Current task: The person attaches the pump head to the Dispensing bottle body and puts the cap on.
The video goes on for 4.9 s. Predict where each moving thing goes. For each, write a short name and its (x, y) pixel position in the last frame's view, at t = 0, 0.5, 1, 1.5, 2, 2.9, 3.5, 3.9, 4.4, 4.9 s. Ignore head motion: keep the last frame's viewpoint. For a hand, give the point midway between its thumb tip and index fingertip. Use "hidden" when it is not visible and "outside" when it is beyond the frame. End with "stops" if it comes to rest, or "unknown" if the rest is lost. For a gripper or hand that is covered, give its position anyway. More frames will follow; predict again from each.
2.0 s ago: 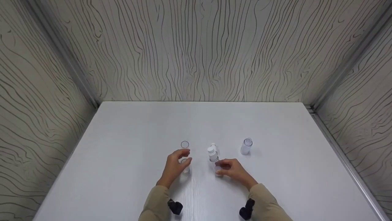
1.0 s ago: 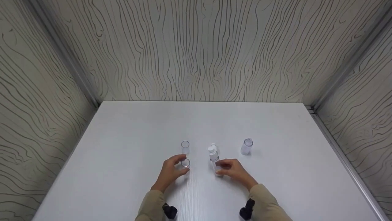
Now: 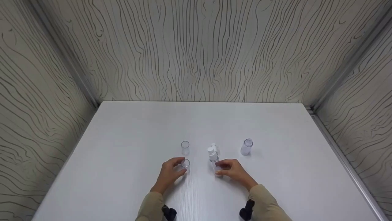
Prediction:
clear plastic cap: (185, 165) (184, 165) (184, 163) (186, 160) (187, 156) (193, 149) (197, 148) (199, 149) (200, 150) (203, 152)
left hand: (190, 169) (190, 169) (189, 166) (191, 163) (193, 159) (196, 151) (200, 151) (202, 152) (204, 153) (205, 155)

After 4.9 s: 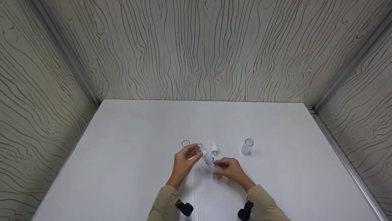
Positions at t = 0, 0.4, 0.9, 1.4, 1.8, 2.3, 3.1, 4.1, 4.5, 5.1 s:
clear plastic cap: (203, 151) (204, 152) (205, 154) (205, 154) (205, 155) (206, 155) (210, 153) (217, 148) (222, 146) (229, 144)
clear bottle with white pump: (211, 163) (210, 162) (210, 162) (210, 162) (210, 162) (211, 162) (213, 160) (219, 156) (224, 155) (228, 152)
left hand: (205, 154) (207, 154) (207, 156) (208, 157) (208, 157) (210, 157) (213, 156) (212, 162) (212, 167) (209, 169)
right hand: (217, 173) (217, 172) (216, 172) (215, 172) (216, 172) (217, 172) (218, 170) (225, 166) (227, 164) (232, 162)

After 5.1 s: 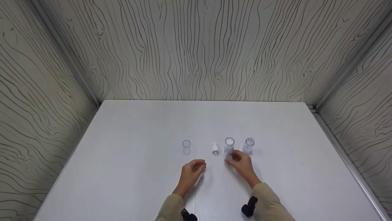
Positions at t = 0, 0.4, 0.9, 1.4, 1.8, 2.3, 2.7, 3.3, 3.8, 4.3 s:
left hand: (210, 169) (210, 169) (210, 170) (212, 170) (213, 169) (216, 164) (218, 160) (219, 154) stops
right hand: (232, 162) (234, 160) (236, 160) (236, 160) (238, 161) (247, 161) (254, 160) (255, 156) (253, 153) (252, 152)

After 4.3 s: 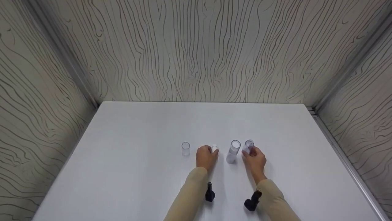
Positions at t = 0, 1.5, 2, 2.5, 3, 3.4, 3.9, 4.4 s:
white pump head: (214, 149) (211, 154) (209, 157) (205, 159) (201, 159) (198, 159) (197, 159) (193, 156)
clear bottle body: (248, 147) (247, 151) (246, 157) (241, 162) (235, 164) (228, 166) (223, 166) (215, 164)
left hand: (220, 155) (217, 160) (214, 162) (210, 164) (207, 164) (204, 164) (202, 164) (199, 163)
right hand: (252, 154) (250, 159) (248, 164) (243, 170) (237, 171) (231, 173) (226, 173) (219, 172)

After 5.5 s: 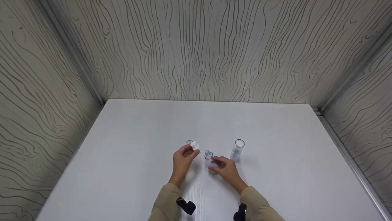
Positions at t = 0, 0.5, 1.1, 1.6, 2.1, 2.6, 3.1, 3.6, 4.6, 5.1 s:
white pump head: (195, 146) (198, 146) (202, 147) (203, 148) (203, 149) stops
left hand: (201, 153) (205, 153) (208, 153) (208, 154) (209, 155) (211, 156) (211, 155) (211, 156) stops

